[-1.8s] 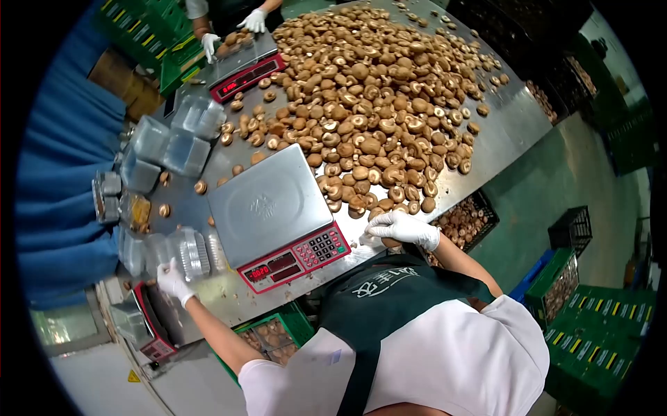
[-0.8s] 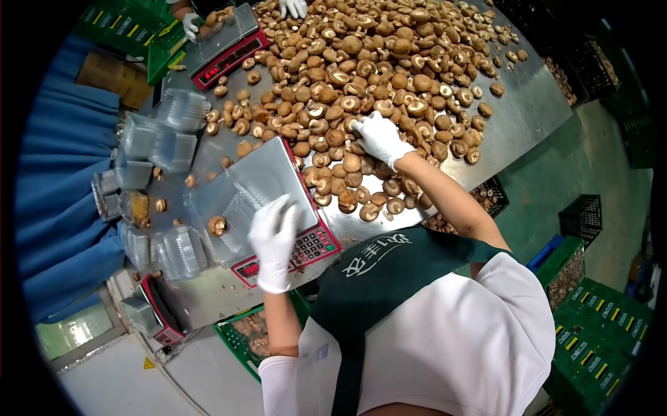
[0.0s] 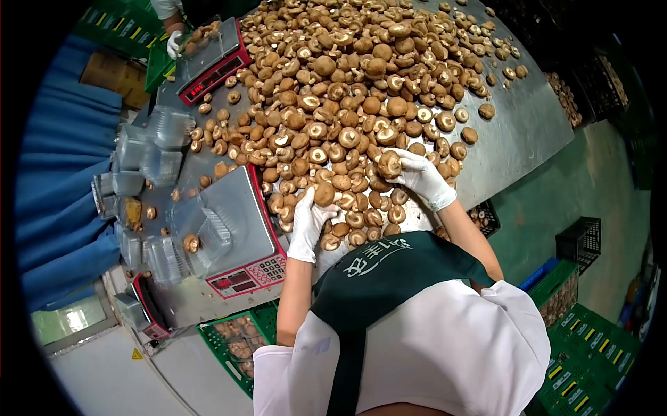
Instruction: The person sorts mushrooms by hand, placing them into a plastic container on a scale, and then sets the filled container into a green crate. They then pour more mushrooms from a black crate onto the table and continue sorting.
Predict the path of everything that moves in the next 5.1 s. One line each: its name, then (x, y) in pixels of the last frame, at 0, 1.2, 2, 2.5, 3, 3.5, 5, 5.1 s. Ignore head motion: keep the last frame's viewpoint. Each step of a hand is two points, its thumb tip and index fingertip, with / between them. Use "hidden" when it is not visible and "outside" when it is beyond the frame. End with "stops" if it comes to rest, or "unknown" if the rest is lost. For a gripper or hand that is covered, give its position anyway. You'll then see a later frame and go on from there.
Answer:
brown mushroom: (390, 163) (476, 198) hidden hidden hidden hidden hidden hidden
handful of brown mushrooms: (324, 193) (346, 142) (324, 200) (368, 197) (362, 203) (368, 202) (355, 203) (360, 205)
left hand: (310, 187)/(326, 188) (339, 140)/(342, 129) (323, 180)/(325, 169) (367, 169)/(382, 167) (355, 180)/(372, 182) (360, 175)/(383, 179) (310, 176)/(370, 169) (321, 175)/(377, 175)
right hand: (402, 160)/(386, 151) (479, 187)/(472, 188) (398, 114)/(395, 95) (395, 141)/(392, 128) (416, 109)/(413, 104) (405, 108)/(405, 97) (353, 110)/(355, 94) (354, 110)/(357, 94)

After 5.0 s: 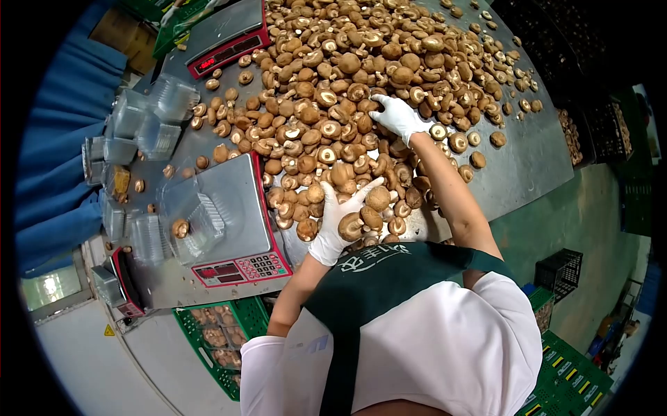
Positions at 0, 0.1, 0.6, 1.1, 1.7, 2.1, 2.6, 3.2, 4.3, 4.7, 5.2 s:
handful of brown mushrooms: (365, 213) (369, 216) (368, 207) (334, 188) (198, 230) (195, 235) stops
handful of brown mushrooms: hidden hidden hidden hidden hidden hidden hidden hidden (313, 154) (313, 179) (326, 173)
brown mushroom: hidden hidden hidden hidden hidden hidden hidden hidden hidden (326, 136) (369, 169)
left hand: (320, 178)/(383, 180) (332, 178)/(388, 187) (339, 170)/(385, 176) (352, 194)/(346, 183) (213, 234)/(192, 219) (308, 155)/(302, 135) (334, 163)/(340, 155) (326, 206)/(327, 196) (318, 151)/(310, 148) (324, 185)/(309, 164) (330, 187)/(315, 159)
right hand: (371, 115)/(375, 99) (373, 115)/(378, 99) (378, 165)/(374, 147) (361, 149)/(363, 130) (387, 125)/(386, 110) (369, 135)/(363, 118) (387, 104)/(383, 104) (369, 158)/(369, 151) (350, 128)/(340, 112) (331, 139)/(327, 127) (359, 142)/(346, 149)

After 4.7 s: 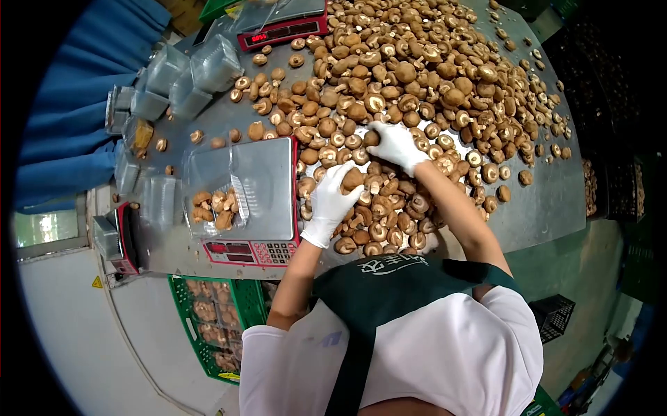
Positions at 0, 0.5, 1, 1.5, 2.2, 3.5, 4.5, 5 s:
handful of brown mushrooms: (352, 179) (367, 175) (374, 219) (218, 201) (220, 196) (220, 196) hidden hidden
brown mushroom: (371, 138) (409, 181) (373, 214) hidden hidden hidden hidden hidden
handful of brown mushrooms: hidden hidden hidden hidden hidden hidden (419, 178) (417, 210)
left hand: (361, 187)/(352, 163) (367, 190)/(360, 160) (360, 188)/(397, 197) (220, 192)/(207, 177) (312, 184)/(301, 162) (383, 186)/(384, 173) (408, 171)/(421, 162) (408, 175)/(428, 195)
right hand: (375, 143)/(374, 130) (406, 153)/(391, 157) (402, 189)/(394, 176) (423, 181)/(419, 172) (364, 154)/(372, 147) (459, 177)/(462, 168) (470, 187)/(463, 176) (429, 204)/(431, 186)

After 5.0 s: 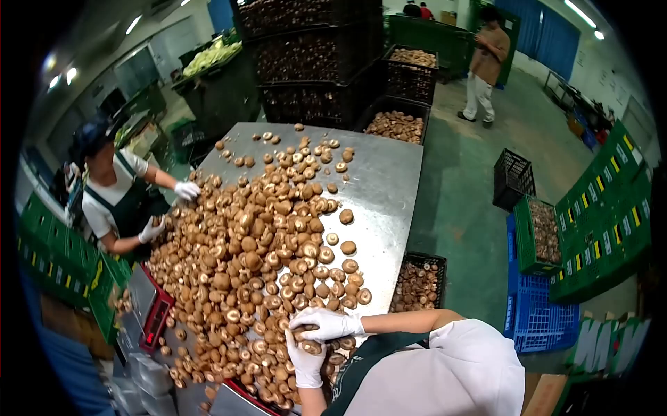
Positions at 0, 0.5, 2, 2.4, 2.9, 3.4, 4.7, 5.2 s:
handful of brown mushrooms: (307, 341) (293, 345) (293, 347) (301, 347) (305, 352) (278, 376) outside outside
left hand: (282, 333)/(304, 325) (285, 342)/(284, 323) (274, 345)/(285, 336) (293, 345)/(295, 332) (284, 344)/(299, 332) (263, 372)/(263, 359) (282, 364)/(259, 359) (300, 369)/(296, 358)
right hand: (301, 335)/(292, 325) (297, 293)/(292, 288) (296, 305)/(289, 294) (295, 276)/(293, 269) (302, 339)/(284, 334) (309, 300)/(303, 295) (301, 349)/(287, 349) (303, 310)/(290, 291)

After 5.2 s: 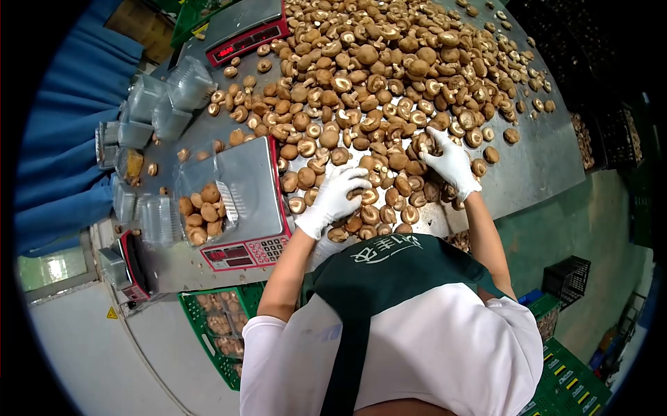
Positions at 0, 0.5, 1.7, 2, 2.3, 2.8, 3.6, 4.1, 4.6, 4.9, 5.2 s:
clear plastic clamshell container: (204, 205) (204, 205) (204, 205) (204, 205) (204, 205) (204, 205) (204, 205) (207, 210) (219, 206) stops
handful of brown mushrooms: hidden (360, 188) (361, 167) (356, 165) (346, 199) (335, 226) (138, 228) (162, 222) stops
brown mushroom: hidden hidden (400, 147) (388, 155) (354, 186) (337, 195) hidden hidden hidden hidden hidden
left hand: (357, 195)/(366, 182) (352, 172)/(365, 170) (359, 177)/(359, 155) (358, 180)/(357, 147) (339, 184)/(341, 163) (321, 204)/(338, 196) (138, 226)/(130, 225) (145, 239)/(146, 230) (186, 253)/(195, 246) (186, 256)/(196, 250) (191, 254)/(198, 249)
right hand: (421, 153)/(429, 128) (375, 169)/(373, 153) (409, 142)/(398, 145) (389, 159)/(384, 144) (351, 194)/(345, 165) (331, 199)/(329, 172) (221, 143)/(227, 132) (204, 176)/(202, 169) (235, 213)/(240, 206) stops

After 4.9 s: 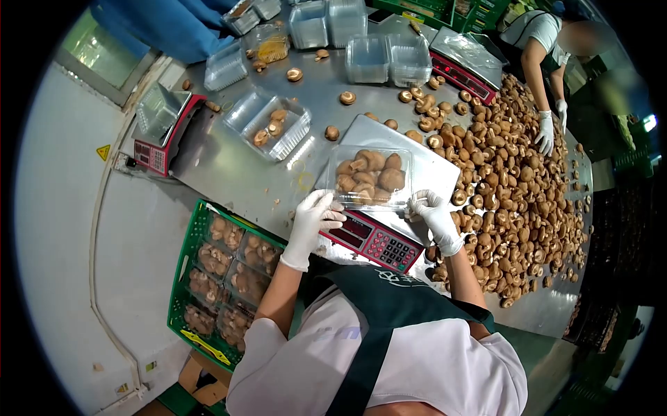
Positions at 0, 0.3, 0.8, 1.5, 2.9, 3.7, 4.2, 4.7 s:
clear plastic clamshell container: (370, 178) (372, 177) (375, 176) (345, 254) (329, 264) (230, 345) hidden hidden
left hand: (326, 194)/(335, 196) (331, 196)/(337, 197) (332, 199)/(331, 194) (308, 253)/(290, 241) (300, 299)/(290, 249) (207, 346)/(206, 350) (220, 230)/(216, 224) (298, 133)/(295, 130)
right hand: (411, 201)/(411, 201) (413, 204)/(412, 202) (408, 211)/(410, 207) (382, 231)/(382, 230) (341, 266)/(335, 254) (326, 272)/(325, 266) (324, 274)/(324, 271) (365, 267)/(366, 265)

